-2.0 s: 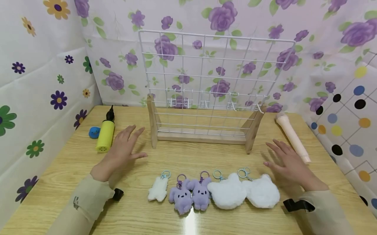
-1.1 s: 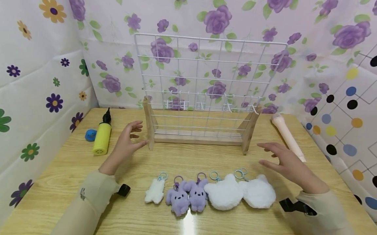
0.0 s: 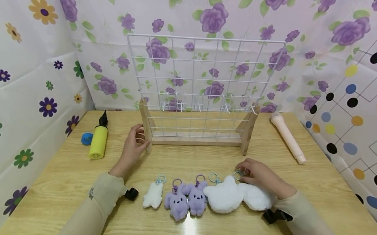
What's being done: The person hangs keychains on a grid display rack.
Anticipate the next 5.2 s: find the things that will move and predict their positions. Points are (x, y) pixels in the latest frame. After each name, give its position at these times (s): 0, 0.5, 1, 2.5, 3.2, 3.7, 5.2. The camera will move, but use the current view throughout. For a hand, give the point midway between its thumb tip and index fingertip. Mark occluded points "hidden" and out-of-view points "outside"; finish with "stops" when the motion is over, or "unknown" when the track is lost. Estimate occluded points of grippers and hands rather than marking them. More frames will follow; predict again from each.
white plush cat-head keychain: (257, 197) (256, 197) (255, 197) (259, 188) (256, 165) (254, 154) (245, 138)
right hand: (235, 172) (235, 173) (235, 174) (260, 162) (264, 147) (264, 136) (254, 117)

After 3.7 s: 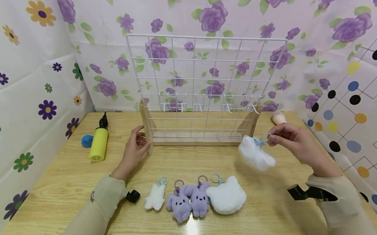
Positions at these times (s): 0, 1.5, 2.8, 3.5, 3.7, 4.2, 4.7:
white plush cat-head keychain: (256, 153) (246, 138) (242, 136) stops
right hand: (266, 136) (255, 117) (261, 114) (257, 125) (250, 131) (235, 147) (220, 162)

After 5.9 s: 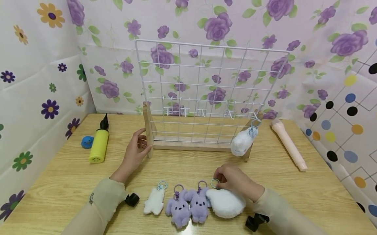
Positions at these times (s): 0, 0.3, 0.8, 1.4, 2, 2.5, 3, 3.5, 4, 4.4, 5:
white plush cat-head keychain: (227, 202) (227, 203) (227, 204) (227, 205) (230, 201) (222, 180) (221, 168) (223, 152) (223, 145) (223, 141) (223, 139)
right hand: (213, 181) (213, 181) (216, 179) (221, 175) (225, 173) (225, 161) (225, 145) (229, 129) (231, 121) stops

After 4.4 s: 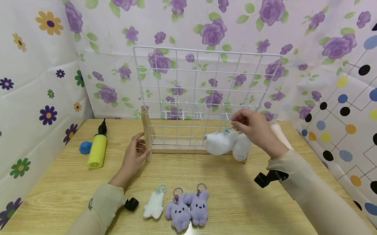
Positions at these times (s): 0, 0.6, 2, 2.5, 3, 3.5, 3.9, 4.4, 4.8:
right hand: (229, 122) (228, 122) (230, 123) (223, 138) (211, 155) (202, 170) (199, 179) (198, 184) (198, 186)

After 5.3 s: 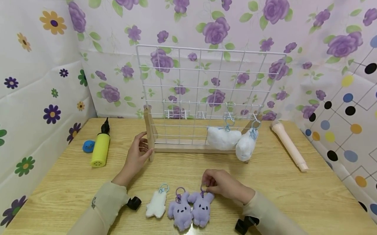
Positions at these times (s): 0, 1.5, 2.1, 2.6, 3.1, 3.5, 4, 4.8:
purple plush bunny keychain: (201, 209) (205, 203) (209, 182) (209, 168) (208, 155) (205, 145) (204, 140) (202, 136)
right hand: (202, 186) (208, 179) (210, 168) (211, 153) (210, 139) (208, 128) (208, 121) (205, 119)

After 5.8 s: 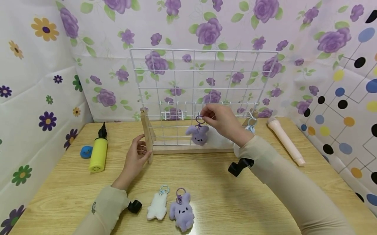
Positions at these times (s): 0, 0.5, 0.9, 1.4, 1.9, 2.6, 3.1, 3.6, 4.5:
right hand: (200, 118) (202, 113) (204, 113) (202, 128) (198, 147) (186, 170) (179, 180) (177, 188) (179, 192)

